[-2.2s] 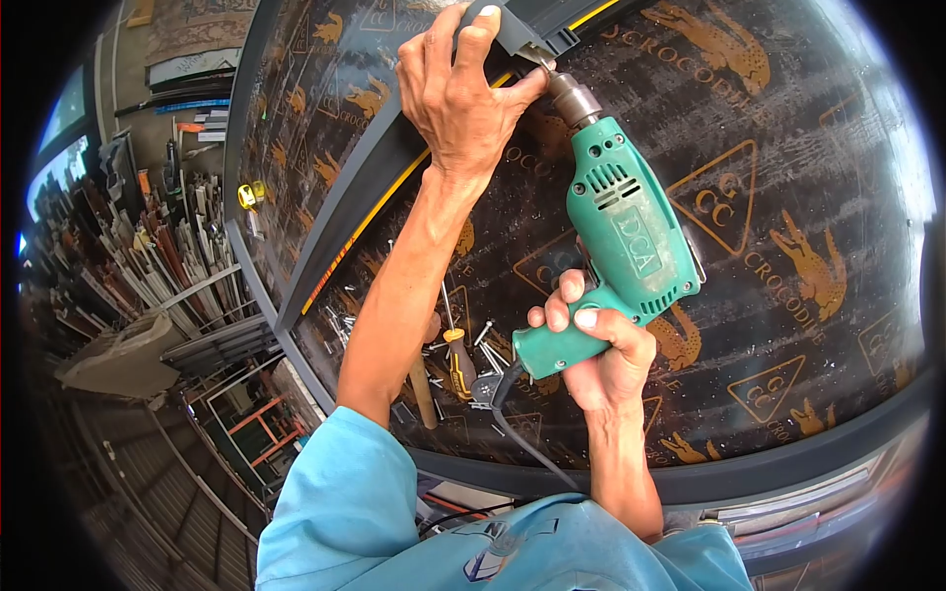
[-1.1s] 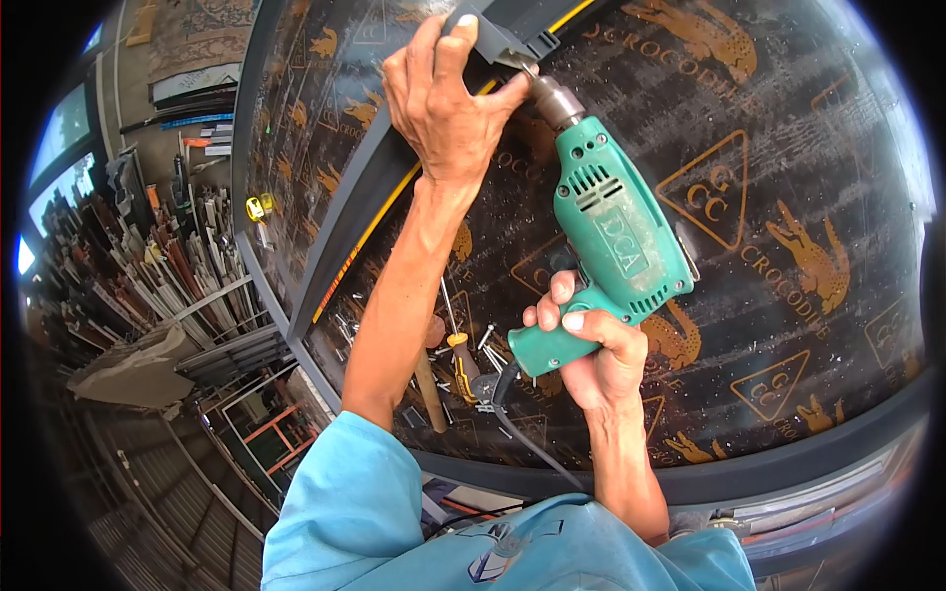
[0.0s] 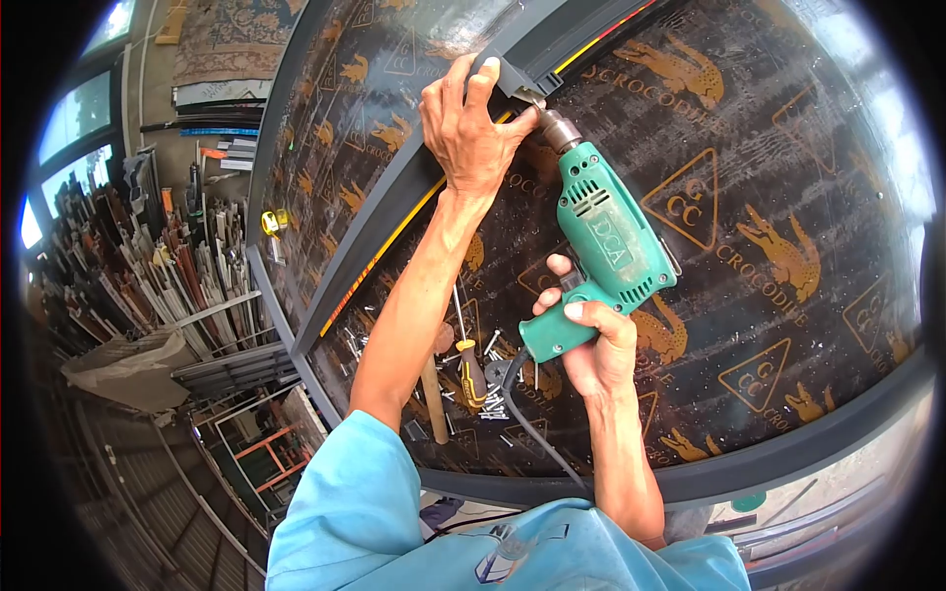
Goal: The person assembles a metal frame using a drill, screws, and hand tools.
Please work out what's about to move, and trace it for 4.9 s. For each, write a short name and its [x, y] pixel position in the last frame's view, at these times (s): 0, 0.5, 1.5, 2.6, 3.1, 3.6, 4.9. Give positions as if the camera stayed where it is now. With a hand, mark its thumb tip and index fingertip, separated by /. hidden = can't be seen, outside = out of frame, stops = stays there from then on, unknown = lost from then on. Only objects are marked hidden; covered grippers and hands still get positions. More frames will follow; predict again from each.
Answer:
green electric drill: [606, 236] [633, 266] [614, 235] [612, 229] [612, 219] [613, 234] [614, 230]
small gray aluminum profile piece: [519, 83] [496, 199] [486, 213] stops
left hand: [529, 111]/[497, 68] [523, 231]/[468, 177] [501, 103]/[445, 95] stops
right hand: [574, 311]/[574, 250] [601, 345]/[598, 276] [584, 311]/[580, 246] [579, 306]/[574, 253] [581, 300]/[576, 242] [585, 320]/[581, 249] [579, 317]/[579, 247]

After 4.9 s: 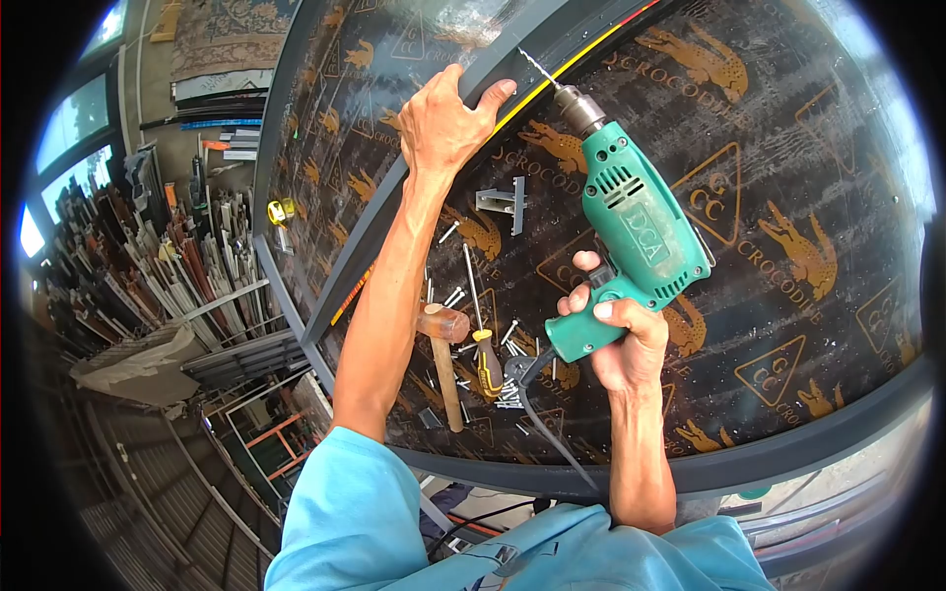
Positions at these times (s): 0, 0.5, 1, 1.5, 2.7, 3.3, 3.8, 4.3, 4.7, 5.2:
green electric drill: [639, 225] [634, 228] [642, 224] [631, 230] [629, 231] [629, 229] [639, 223] [624, 229] [630, 210] [615, 216]
right hand: [604, 314]/[602, 240] [596, 313]/[598, 242] [610, 306]/[604, 239] [587, 311]/[599, 245] [584, 308]/[604, 243] [585, 309]/[596, 241] [600, 308]/[608, 237] [583, 313]/[596, 242] [589, 300]/[600, 226] [567, 301]/[582, 230]

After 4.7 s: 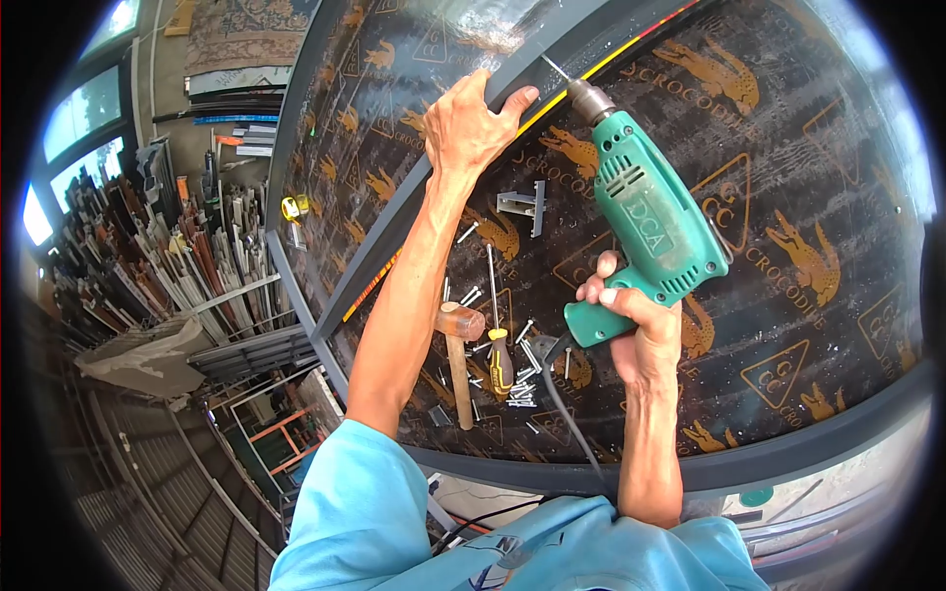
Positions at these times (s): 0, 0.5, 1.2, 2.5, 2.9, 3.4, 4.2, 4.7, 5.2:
green electric drill: [646, 216] [632, 221] [706, 526] [402, 482] [396, 423] [409, 415] [412, 415] [412, 415] [421, 422]
small gray aluminum profile piece: [525, 205] [525, 205] [531, 229] [365, 456] [334, 345] [352, 301] stops
red-handled pliers: hidden hidden [406, 343] [406, 343] [406, 343] [406, 343] [400, 345] [382, 347] [374, 360]
bunch of silver screws: hidden hidden [390, 341] [390, 341] [390, 341] [390, 341] [372, 357] [365, 348] [356, 367]
left hand: [540, 94]/[484, 76] [539, 94]/[485, 81] [546, 245]/[533, 219] [365, 455]/[354, 445] [345, 347]/[323, 335] [369, 302]/[342, 299] [414, 373]/[399, 358] [394, 361]/[388, 349] [363, 345]/[343, 335]
right hand: [607, 299]/[617, 231] [585, 300]/[600, 233] [656, 568]/[688, 504] [409, 499]/[402, 478] [398, 448]/[398, 428] [405, 445]/[409, 422] [407, 443]/[409, 423] [408, 444]/[409, 424] [407, 450]/[419, 424]

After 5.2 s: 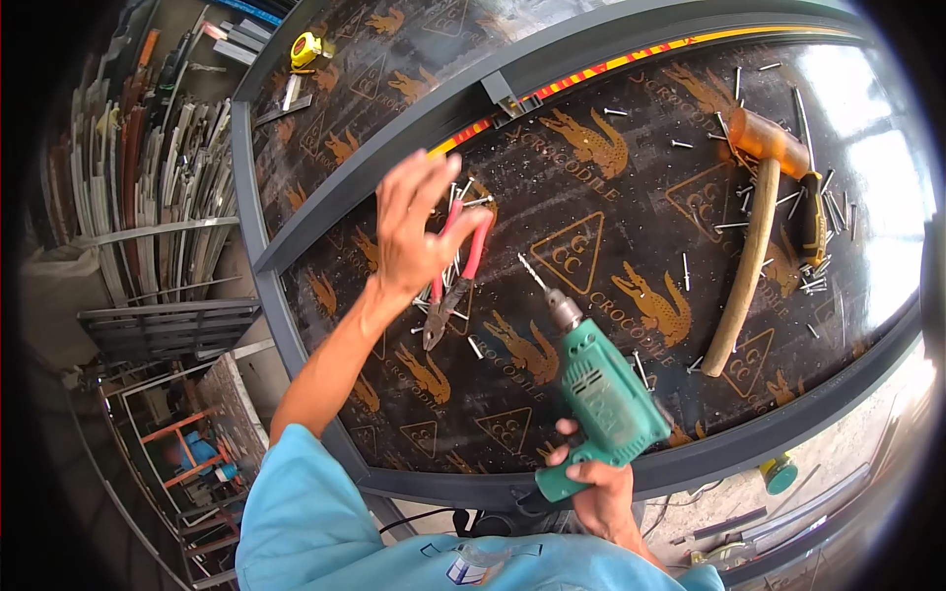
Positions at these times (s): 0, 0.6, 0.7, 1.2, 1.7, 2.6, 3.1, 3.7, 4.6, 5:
green electric drill: [606, 399] [601, 315] [605, 306] [584, 285] [576, 282] [582, 273] [583, 273] [586, 269] [583, 269] [580, 258]
left hand: [479, 214]/[455, 163] [520, 120]/[487, 72] [519, 121]/[487, 75] [516, 119]/[492, 71] stops
right hand: [574, 473]/[579, 412] [569, 407]/[561, 330] [561, 387]/[565, 310] [538, 362]/[553, 290] [531, 357]/[545, 283] [540, 350]/[549, 283] [539, 349]/[553, 281] [546, 348]/[553, 279] [543, 347]/[555, 277] [538, 337]/[549, 271]

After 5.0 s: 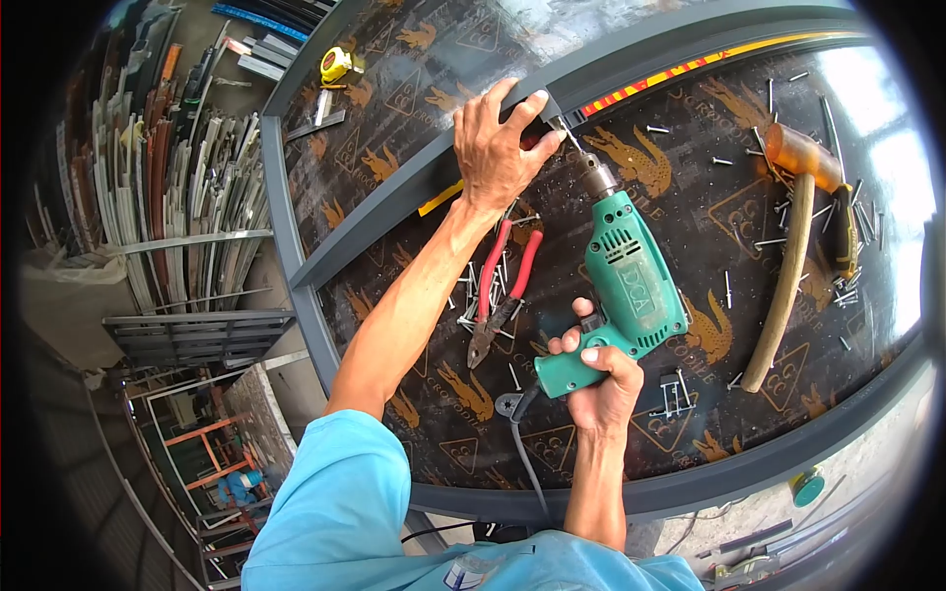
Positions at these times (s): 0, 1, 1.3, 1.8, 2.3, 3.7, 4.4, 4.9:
green electric drill: [630, 279] [628, 274] [624, 269] [621, 256] stops
right hand: [589, 359]/[598, 291] [587, 354]/[593, 287] [581, 347]/[591, 283] [574, 334]/[588, 269] [572, 328]/[585, 262] stops

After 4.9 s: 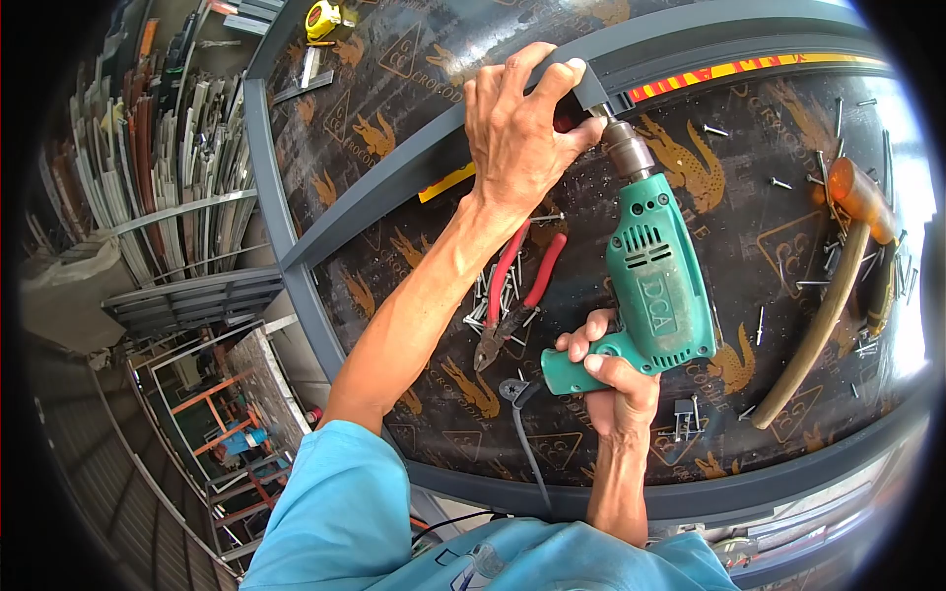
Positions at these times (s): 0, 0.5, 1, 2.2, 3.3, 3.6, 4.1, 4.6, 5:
green electric drill: [658, 284] [655, 285] [653, 284] [666, 326] [664, 312] [664, 308] [650, 290] [648, 278] [646, 276]
right hand: [594, 362]/[611, 286] [592, 363]/[611, 288] [591, 365]/[612, 284] [610, 411]/[625, 329] unknown

